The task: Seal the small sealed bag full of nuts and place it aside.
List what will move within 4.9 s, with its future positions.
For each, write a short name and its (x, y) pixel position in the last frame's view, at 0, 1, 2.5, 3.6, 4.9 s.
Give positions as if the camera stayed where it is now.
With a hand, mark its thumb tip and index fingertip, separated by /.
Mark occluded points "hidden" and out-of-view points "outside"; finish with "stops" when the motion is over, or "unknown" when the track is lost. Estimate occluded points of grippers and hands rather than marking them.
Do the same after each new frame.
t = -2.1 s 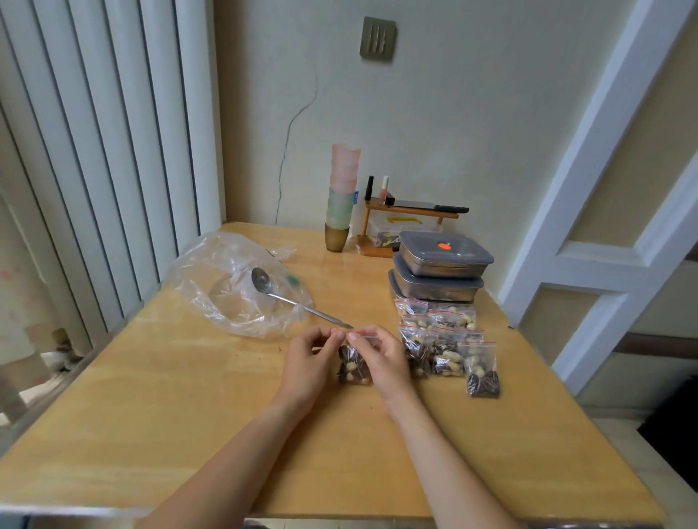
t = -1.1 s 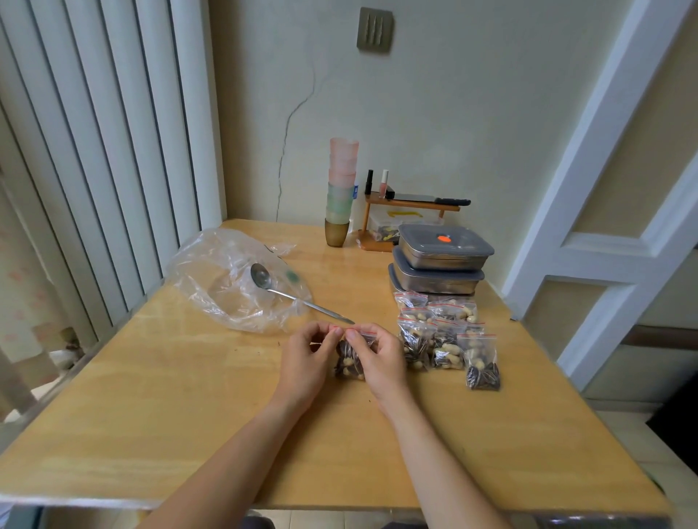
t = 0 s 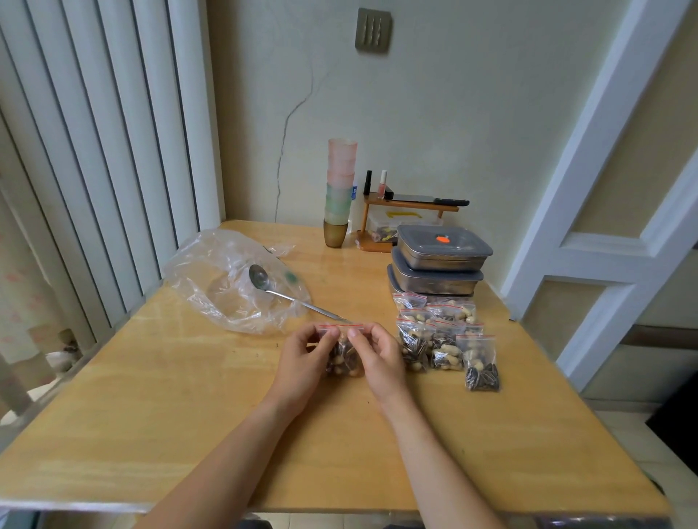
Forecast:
small zip bag of seeds and peanuts: (344, 351) (343, 354) (447, 369) (450, 365) (448, 362)
translucent gray lid with orange valve: (443, 240) (443, 240) (443, 240) (443, 240) (427, 243)
left hand: (337, 330)/(345, 334) (341, 333)/(347, 336) (408, 346)/(391, 336) (388, 343)/(378, 334) (391, 244)/(387, 251)
right hand: (349, 330)/(347, 337) (348, 332)/(349, 341) (459, 349)/(458, 350) (462, 348)/(465, 348) (463, 258)/(471, 250)

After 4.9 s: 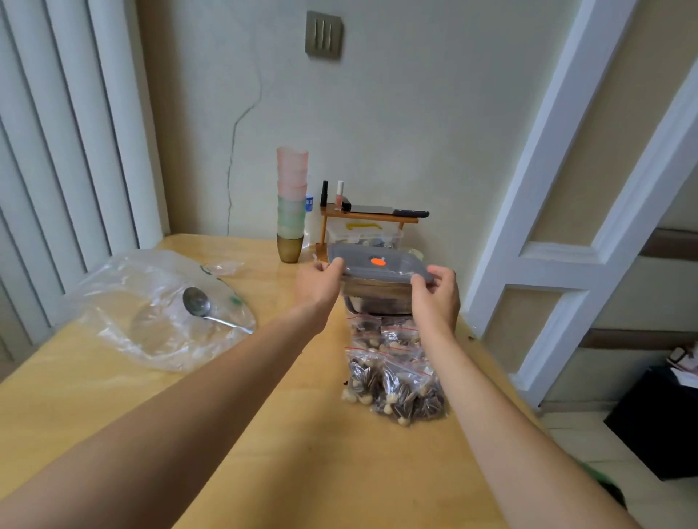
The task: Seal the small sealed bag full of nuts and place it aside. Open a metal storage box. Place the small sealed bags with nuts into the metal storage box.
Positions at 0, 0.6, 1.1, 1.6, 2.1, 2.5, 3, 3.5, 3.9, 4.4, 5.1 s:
small zip bag of seeds and peanuts: (401, 393) (401, 393) (401, 393) (401, 393) (401, 393) (401, 393) (401, 393) (401, 393) (396, 395) (293, 449) (275, 440)
small zip bag of mostly dark seeds: (430, 397) (430, 397) (430, 397) (430, 397) (430, 397) (430, 397) (430, 397) (396, 412) (366, 425) (322, 444) (315, 438)
rectangular metal storage box: (377, 282) (211, 447) (199, 430) stops
translucent gray lid with orange valve: (377, 262) (248, 380) (254, 378) (259, 375) (236, 333) (166, 311) (156, 327) (149, 330) stops
left hand: (339, 264)/(335, 271) (183, 398)/(174, 422) (271, 403)/(251, 333) (253, 363)/(251, 333) (224, 315)/(209, 300) (134, 312)/(115, 338) (148, 325)/(112, 311) (299, 350)/(311, 336) (345, 383)/(356, 361) (311, 399)/(303, 396) (293, 386)/(286, 381)
right hand: (416, 277)/(425, 268) (301, 375)/(327, 367) (286, 336)/(308, 341) (284, 329)/(308, 329) (331, 297)/(315, 327) (305, 325)/(305, 349) (347, 334)/(338, 339) (400, 377)/(409, 370) (402, 377)/(403, 378) (311, 407)/(298, 408) (363, 365)/(367, 365)

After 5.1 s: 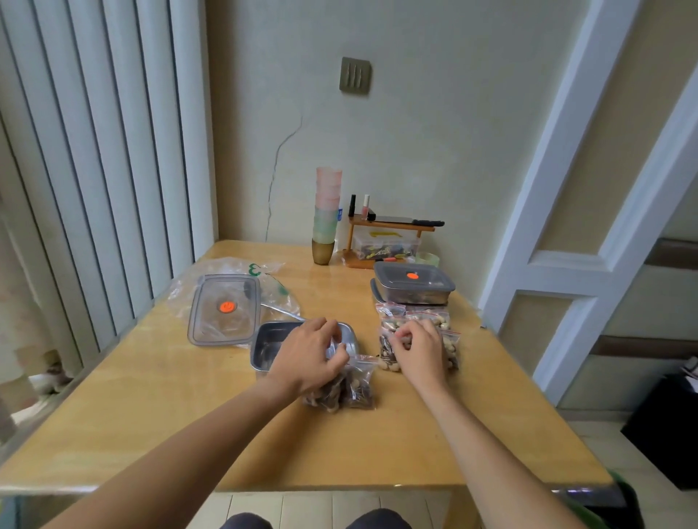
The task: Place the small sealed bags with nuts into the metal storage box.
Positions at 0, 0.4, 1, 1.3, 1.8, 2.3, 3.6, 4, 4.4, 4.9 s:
small zip bag of seeds and peanuts: (390, 349) (367, 344) (358, 312) (337, 318) (330, 322) (329, 325) (317, 327) (314, 331) stops
left hand: (343, 345)/(335, 344) (368, 331)/(365, 326) (355, 299)/(352, 303) (338, 296)/(336, 299) (333, 299)/(332, 304) (329, 301)/(330, 307) (312, 303)/(312, 309) (310, 306)/(310, 311) (305, 306)/(307, 311) (303, 306)/(302, 310)
right hand: (393, 339)/(396, 338) (368, 332)/(374, 329) (366, 300)/(362, 301) (352, 299)/(349, 300) (339, 296)/(337, 301) (338, 299)/(335, 307) (318, 304)/(321, 307) (319, 305)/(320, 311) stops

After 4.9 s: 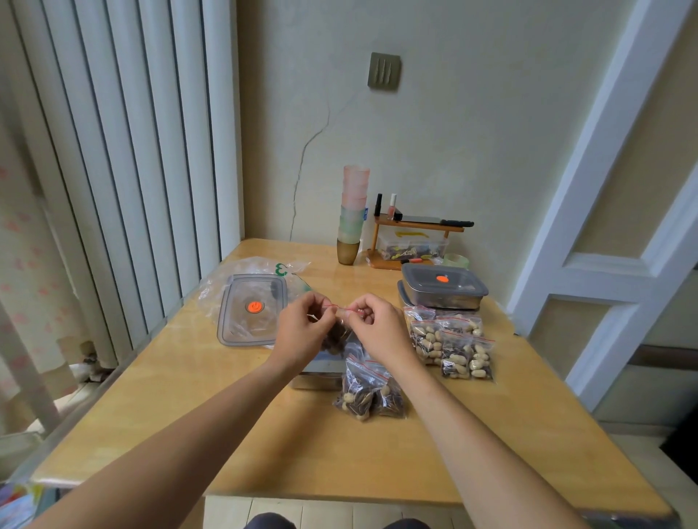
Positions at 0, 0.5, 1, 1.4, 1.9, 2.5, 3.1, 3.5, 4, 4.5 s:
small zip bag of seeds and peanuts: (338, 333) (340, 334) (342, 335) (349, 333) (349, 334) (347, 333) (344, 333) (324, 348) (326, 406) (331, 402)
left hand: (333, 309)/(331, 313) (339, 310)/(337, 316) (343, 312)/(340, 318) (347, 309)/(344, 316) (345, 308)/(346, 316) (341, 307)/(337, 317) (338, 305)/(333, 313) (326, 312)/(321, 326) (327, 372)/(324, 366) (329, 368)/(326, 362)
right hand: (346, 312)/(350, 316) (347, 313)/(349, 315) (348, 312)/(350, 313) (352, 308)/(352, 310) (350, 306)/(351, 310) (349, 307)/(350, 313) (349, 307)/(347, 311) (359, 299)/(355, 313) (424, 338)/(418, 330) (440, 356)/(450, 346)

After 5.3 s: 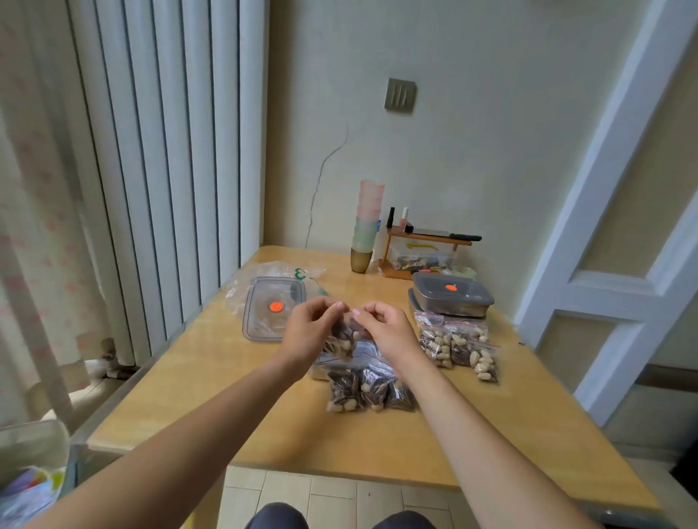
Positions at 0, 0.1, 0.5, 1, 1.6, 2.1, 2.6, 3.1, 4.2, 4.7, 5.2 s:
small zip bag of peanuts and seeds: (342, 337) (344, 338) (343, 330) (353, 333) (359, 335) (359, 336) (357, 337) (351, 340) (352, 339) (346, 338) (351, 341)
left hand: (342, 304)/(346, 315) (343, 302)/(346, 314) (342, 301)/(344, 310) (342, 305)/(345, 312) (348, 317)/(339, 320) (346, 319)/(345, 320) (352, 313)/(349, 320) (342, 304)/(343, 322) (345, 309)/(339, 325) (339, 305)/(343, 323) (343, 314)/(345, 323)

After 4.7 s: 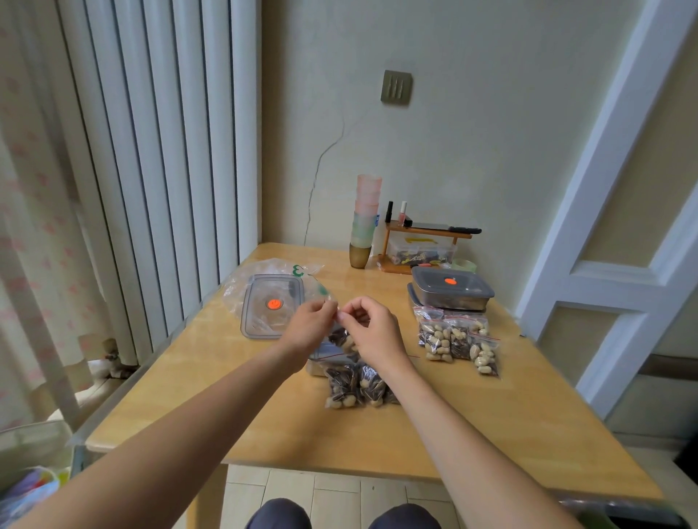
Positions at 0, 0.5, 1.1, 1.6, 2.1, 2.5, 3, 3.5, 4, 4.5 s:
small zip bag of peanuts and seeds: (342, 335) (348, 337) (348, 332) (348, 331) (347, 333) (345, 332) (342, 332) (340, 333) (331, 338) (329, 345)
left hand: (336, 302)/(340, 319) (340, 310)/(342, 319) (343, 306)/(347, 318) (342, 309)/(344, 319) (341, 307)/(345, 320) (342, 307)/(341, 316) (332, 309)/(330, 319) (330, 311)/(331, 320) (333, 310)/(330, 318) (325, 314)/(327, 323)
right hand: (341, 314)/(343, 316) (346, 316)/(348, 317) (351, 306)/(352, 310) (349, 304)/(348, 312) (346, 304)/(348, 314) (347, 305)/(348, 312) (354, 306)/(350, 312) (343, 309)/(345, 315) (339, 312)/(336, 316) (338, 318)/(337, 322)

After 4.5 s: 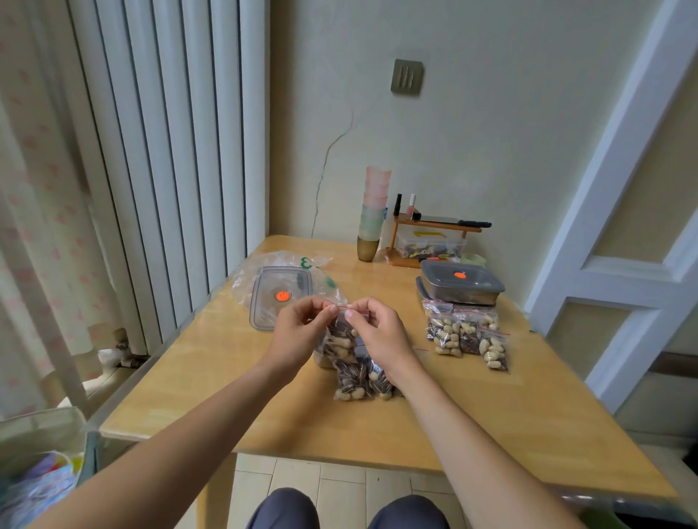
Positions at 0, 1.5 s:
small zip bag of peanuts and seeds: (338, 337) (323, 375)
left hand: (335, 307)/(336, 316) (320, 350)/(326, 356)
right hand: (347, 311)/(346, 315) (335, 349)/(336, 356)

